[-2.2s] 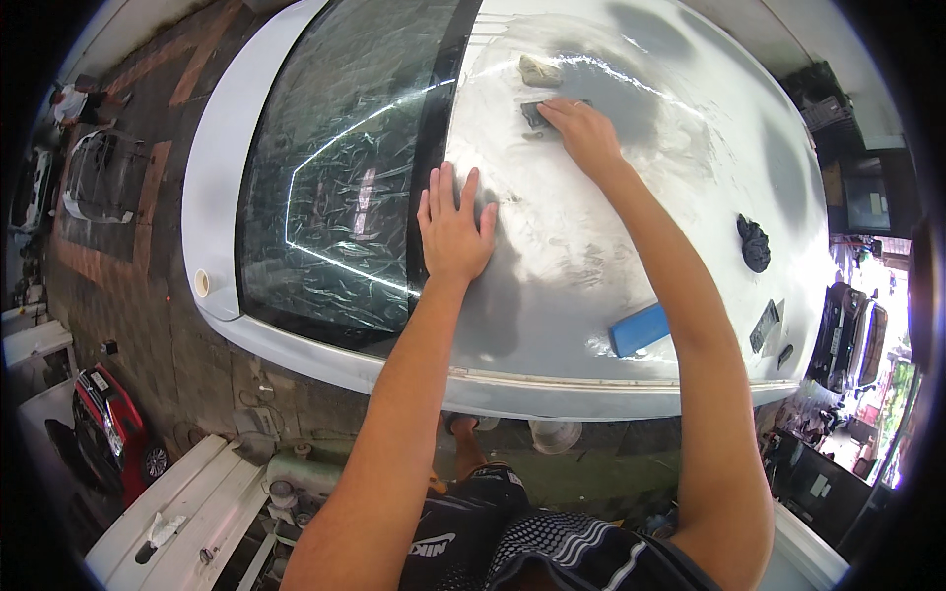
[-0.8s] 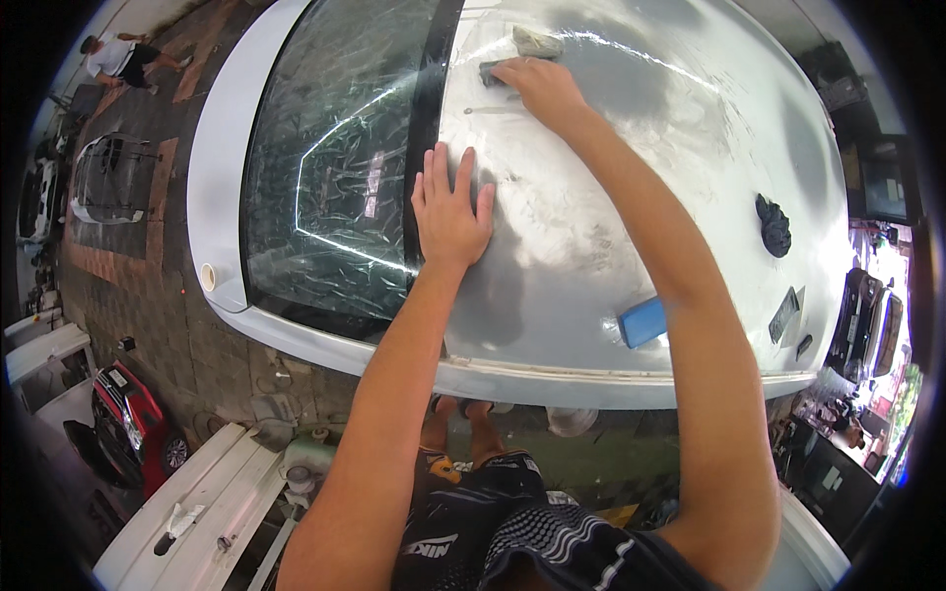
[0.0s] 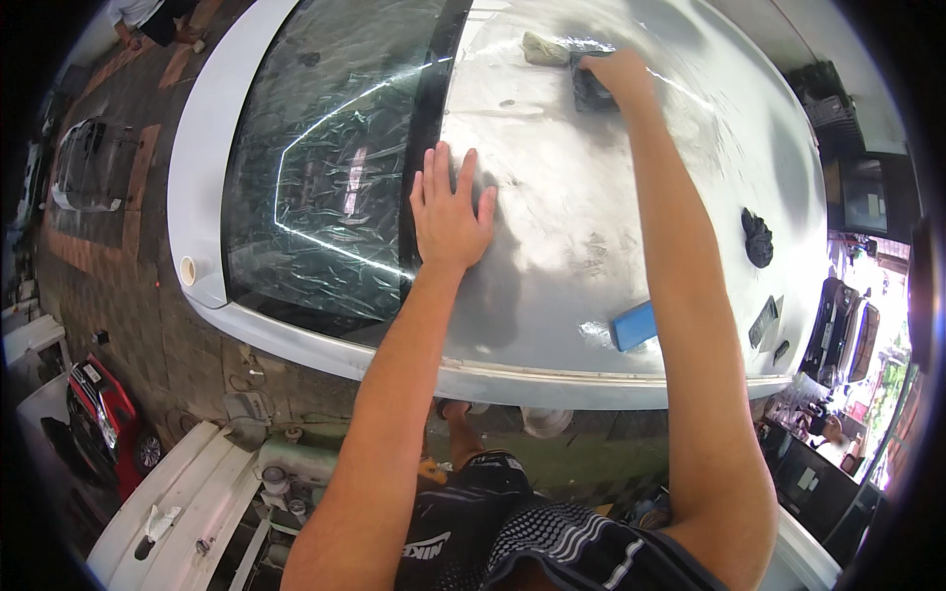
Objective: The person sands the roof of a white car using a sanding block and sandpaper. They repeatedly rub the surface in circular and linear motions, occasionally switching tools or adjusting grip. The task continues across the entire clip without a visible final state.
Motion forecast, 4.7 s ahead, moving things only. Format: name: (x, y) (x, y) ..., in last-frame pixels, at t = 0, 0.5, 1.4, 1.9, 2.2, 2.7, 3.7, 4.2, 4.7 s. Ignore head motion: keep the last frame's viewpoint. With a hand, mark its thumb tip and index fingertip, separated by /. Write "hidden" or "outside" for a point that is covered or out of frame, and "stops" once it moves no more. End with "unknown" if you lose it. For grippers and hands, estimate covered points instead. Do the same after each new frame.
dark sandpaper sheet: (591, 83) (577, 74) (581, 62) (580, 82) (584, 78) (565, 102) (549, 88) (624, 163) (709, 288)
left hand: (490, 190)/(472, 152) (492, 193)/(474, 154) (498, 199)/(481, 158) (491, 191)/(473, 151) (488, 193)/(469, 153) (488, 191)/(473, 152) (487, 191)/(472, 152) (481, 188)/(465, 150) (465, 176)/(452, 140)
right hand: (586, 63)/(604, 69) (577, 56)/(592, 56) (573, 53)/(587, 50) (575, 57)/(593, 60) (571, 57)/(589, 57) (574, 78)/(587, 86) (568, 62)/(587, 66) (627, 130)/(634, 137) (718, 295)/(723, 298)

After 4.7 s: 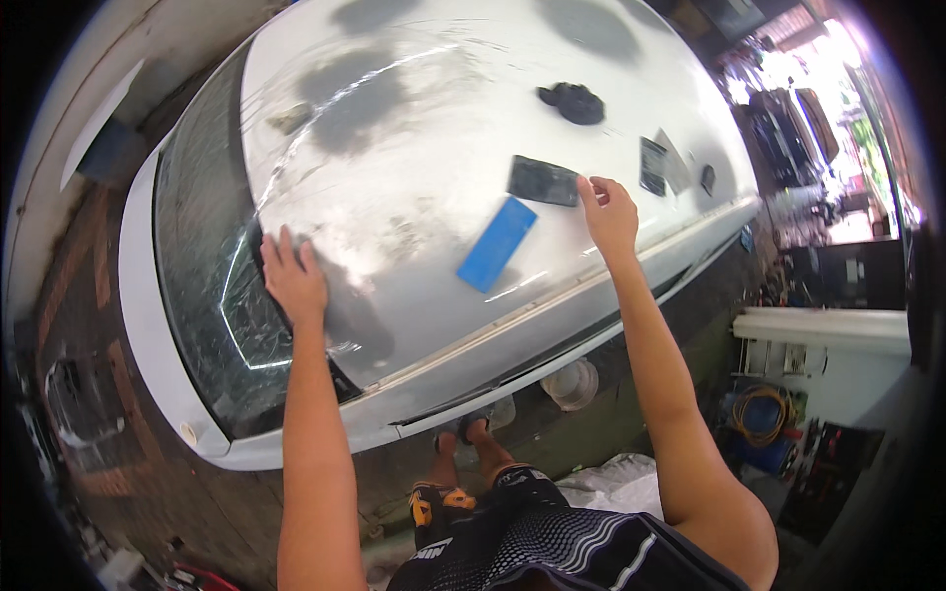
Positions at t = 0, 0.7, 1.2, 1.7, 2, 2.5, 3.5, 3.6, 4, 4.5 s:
dark sandpaper sheet: (652, 165) (651, 164) (495, 217) (339, 304) (308, 279) stops
blue sanding block: (497, 244) (497, 244) (497, 244) (491, 257) (486, 244) (357, 46) (631, 198) stops
crumpled black cloth: (573, 103) (573, 103) (573, 103) (573, 103) (573, 103) (573, 103) (573, 103) (573, 103) (559, 96) (438, 144)
left hand: (306, 245)/(282, 227) (301, 241)/(279, 226) (410, 265)/(365, 231) (339, 315)/(313, 295) (309, 288)/(278, 264) (326, 296)/(294, 267) (312, 298)/(284, 271) (309, 300)/(281, 273) (309, 297)/(285, 270) (302, 290)/(276, 270)
right hand: (581, 181)/(596, 179) (641, 172)/(669, 178) (486, 224)/(496, 228) (516, 257)/(481, 229) (521, 237)/(488, 202) (398, 47)/(388, 37) (642, 201)/(653, 193) (632, 186)/(656, 175) (534, 94)/(557, 82) (414, 115)/(419, 121)

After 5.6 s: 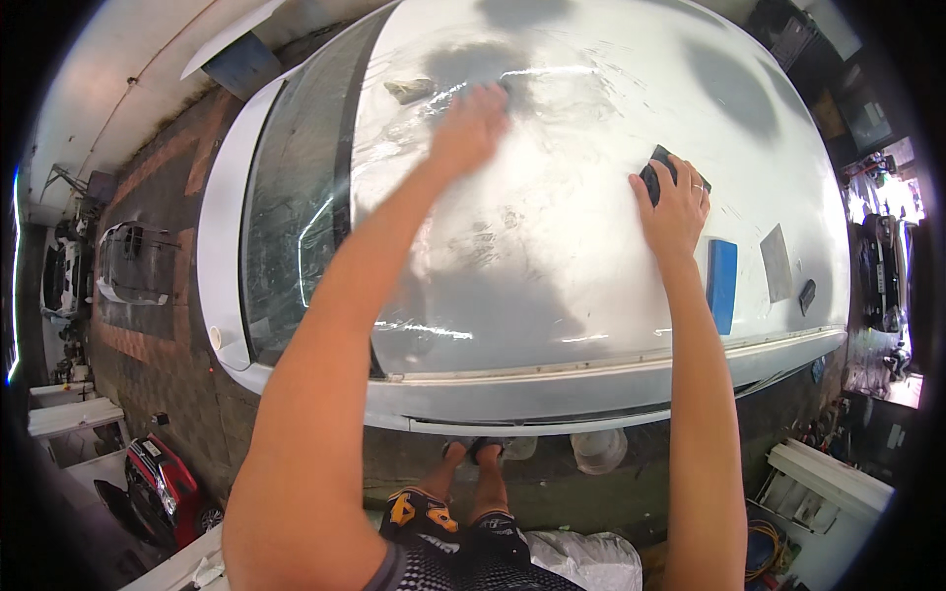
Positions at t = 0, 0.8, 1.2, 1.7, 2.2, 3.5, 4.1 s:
dark sandpaper sheet: (491, 98) (463, 40) (548, 65) (543, 62) hidden hidden (407, 51)
crumpled black cloth: (653, 182) (644, 178) (652, 185) (650, 183) (645, 180) (629, 167) (642, 180)
left hand: (508, 124)/(500, 90) (504, 58)/(489, 39) (503, 59)/(495, 40) (532, 74)/(533, 54) (516, 63)/(511, 48) (474, 38)/(468, 24) (455, 35)/(411, 42)
right hand: (631, 178)/(652, 162) (625, 185)/(645, 168) (628, 185)/(648, 170) (628, 184)/(649, 170) (625, 186)/(646, 171) (605, 174)/(628, 157) (621, 184)/(642, 165)

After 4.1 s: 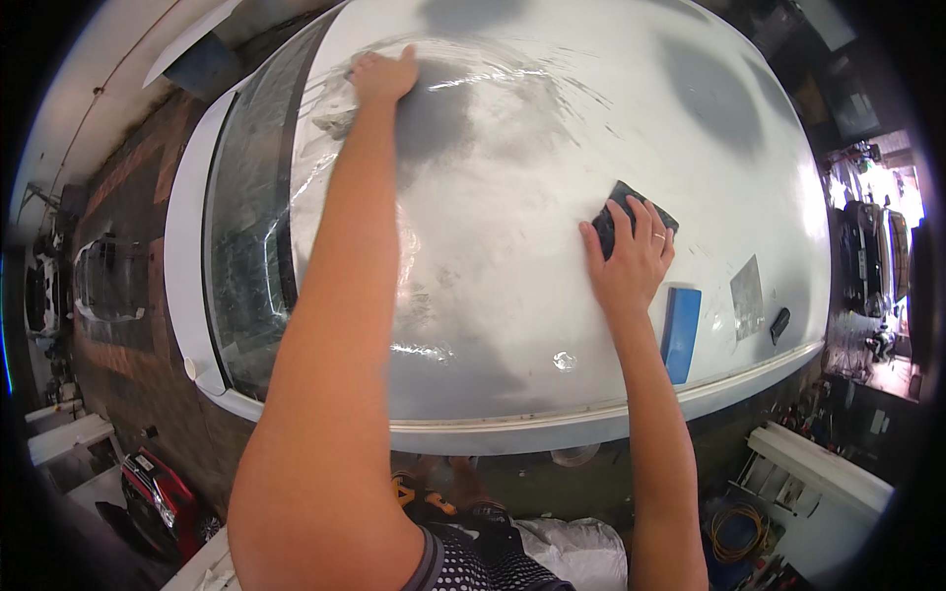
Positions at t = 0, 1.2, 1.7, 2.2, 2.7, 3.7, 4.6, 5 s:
dark sandpaper sheet: (359, 68) (331, 82) (355, 74) (347, 89) (351, 82) hidden (384, 126) (436, 168)
left hand: (413, 44)/(367, 51) (380, 52)/(333, 70) (440, 46)/(399, 55) (422, 53)/(375, 67) (407, 51)/(356, 70) (480, 77)/(436, 62) (450, 156)/(421, 122) (448, 205)/(430, 167)

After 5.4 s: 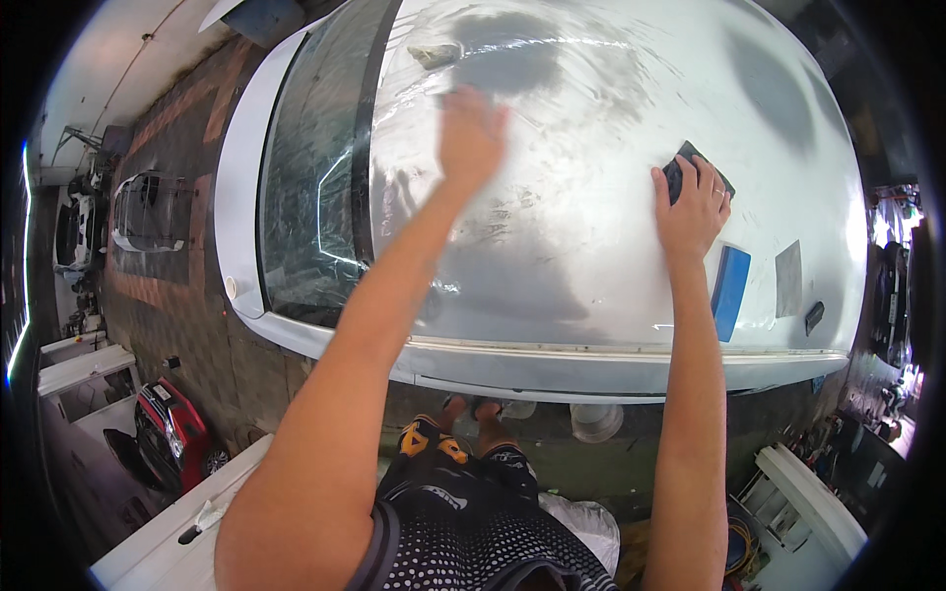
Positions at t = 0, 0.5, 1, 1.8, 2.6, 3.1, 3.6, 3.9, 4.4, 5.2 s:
dark sandpaper sheet: (451, 100) (435, 98) (572, 142) hidden (413, 81) (399, 60) (386, 42) (412, 116) (428, 42) (443, 96)
crumpled black cloth: (676, 179) (679, 182) (685, 188) (684, 187) (682, 181) (691, 186) (683, 180) (706, 197) (700, 190) (689, 186)
left hand: (506, 124)/(481, 98) (495, 113)/(465, 90) (563, 182)/(586, 149) (616, 59)/(607, 32) (432, 91)/(410, 77) (421, 81)/(409, 62) (414, 48)/(407, 31) (422, 136)/(422, 108) (425, 64)/(437, 52) (481, 97)/(469, 76)
right hand: (659, 173)/(684, 161) (661, 174)/(687, 162) (669, 182)/(694, 171) (669, 180)/(685, 167) (663, 171)/(678, 157) (677, 179)/(691, 165) (673, 173)/(688, 159) (694, 188)/(710, 176) (685, 182)/(702, 168) (681, 177)/(696, 163)

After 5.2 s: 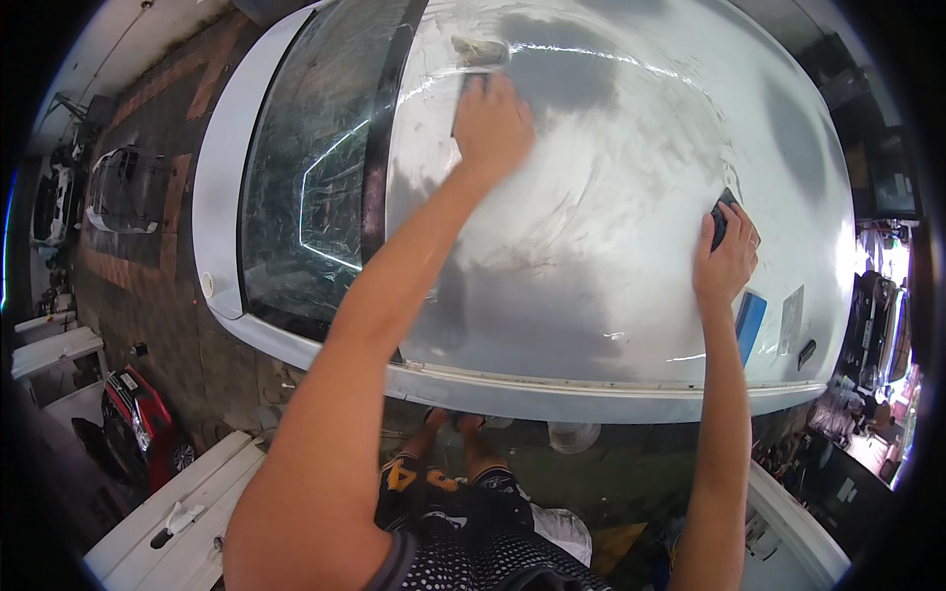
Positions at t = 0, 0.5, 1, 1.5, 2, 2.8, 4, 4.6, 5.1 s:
dark sandpaper sheet: (471, 95) (497, 24) (480, 25) (482, 22) hidden hidden (513, 39) (567, 56) (564, 57)
crumpled black cloth: (718, 226) (711, 220) (717, 229) (708, 223) (701, 212) (709, 226) (717, 234) stops
left hand: (515, 102)/(502, 77) (550, 30)/(532, 6) (548, 26)/(519, 29) (545, 32)/(498, 29) (525, 13)/(482, 9) outside/(451, 7) (569, 15)/(504, 14) (598, 51)/(531, 36) (603, 54)/(542, 36)
right hand: (712, 217)/(727, 204) (705, 215)/(721, 202) (708, 223)/(725, 211) (700, 218)/(718, 206) (687, 215)/(705, 206) (696, 224)/(713, 212) (705, 225)/(721, 212) stops

